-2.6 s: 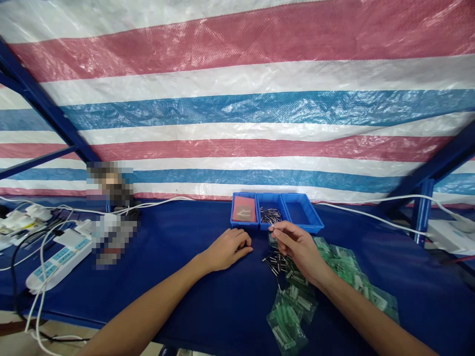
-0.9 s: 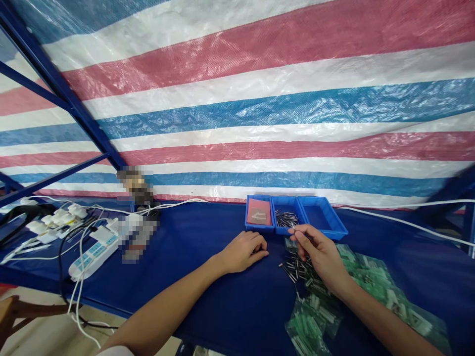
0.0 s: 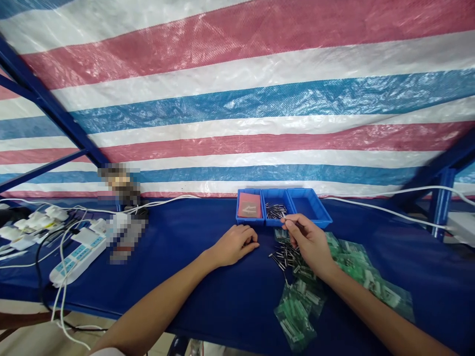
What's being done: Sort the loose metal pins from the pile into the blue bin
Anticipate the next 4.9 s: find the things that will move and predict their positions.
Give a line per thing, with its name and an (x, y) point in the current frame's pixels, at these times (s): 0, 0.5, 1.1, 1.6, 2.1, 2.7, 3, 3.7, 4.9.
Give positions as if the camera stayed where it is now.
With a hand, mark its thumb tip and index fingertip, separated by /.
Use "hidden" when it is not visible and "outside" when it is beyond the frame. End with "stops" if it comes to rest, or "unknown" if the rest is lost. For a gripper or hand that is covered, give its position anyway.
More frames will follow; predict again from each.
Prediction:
small bunch of metal pins: hidden hidden hidden hidden (248, 242) (246, 246) (246, 244) (252, 244) (258, 241)
left hand: (259, 245)/(255, 245) (260, 245)/(255, 245) (260, 245)/(255, 244) (260, 245)/(255, 244) (260, 247)/(254, 243) (260, 256)/(252, 239) (259, 253)/(250, 237) (265, 251)/(258, 244) (266, 246)/(260, 240)
right hand: (286, 220)/(282, 220) (280, 224)/(282, 226) (279, 228)/(276, 229) (284, 218)/(283, 228) (266, 262)/(272, 256) (270, 242)/(272, 247) (272, 238)/(273, 244) (277, 230)/(279, 238) (283, 223)/(284, 232)

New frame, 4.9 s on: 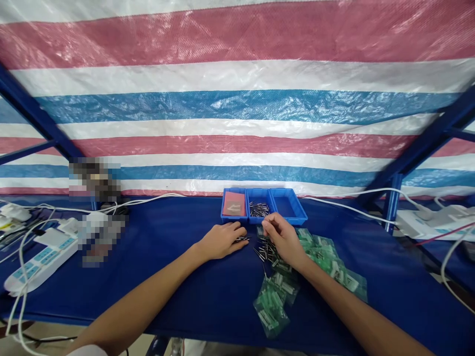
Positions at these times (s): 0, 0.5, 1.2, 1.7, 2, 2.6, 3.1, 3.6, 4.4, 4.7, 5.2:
right hand: (264, 220)/(265, 228) (262, 220)/(260, 217) (262, 219)/(261, 225) (261, 220)/(260, 227) (261, 220)/(260, 226) (262, 219)/(261, 226) (261, 219)/(261, 226) (262, 219)/(261, 225) stops

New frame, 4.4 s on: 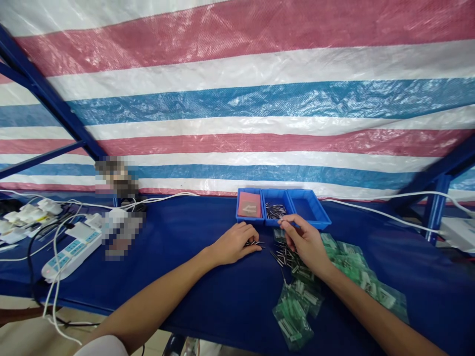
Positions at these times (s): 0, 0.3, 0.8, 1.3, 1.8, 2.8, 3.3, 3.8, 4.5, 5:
left hand: (264, 250)/(257, 244) (264, 250)/(257, 245) (264, 250)/(257, 245) (264, 250)/(258, 245) (264, 249)/(258, 245) (263, 249)/(258, 245) (263, 248)/(257, 245) (262, 247)/(253, 245) (259, 238)/(254, 245) (255, 237)/(253, 244)

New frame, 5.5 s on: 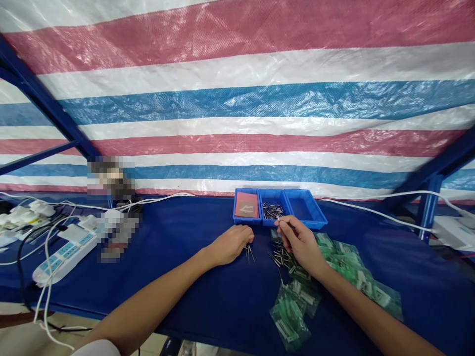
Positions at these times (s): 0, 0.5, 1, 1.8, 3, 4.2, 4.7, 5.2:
left hand: (252, 237)/(250, 245) (255, 237)/(252, 242) (253, 236)/(253, 242) (248, 235)/(250, 240) (248, 235)/(253, 238) stops

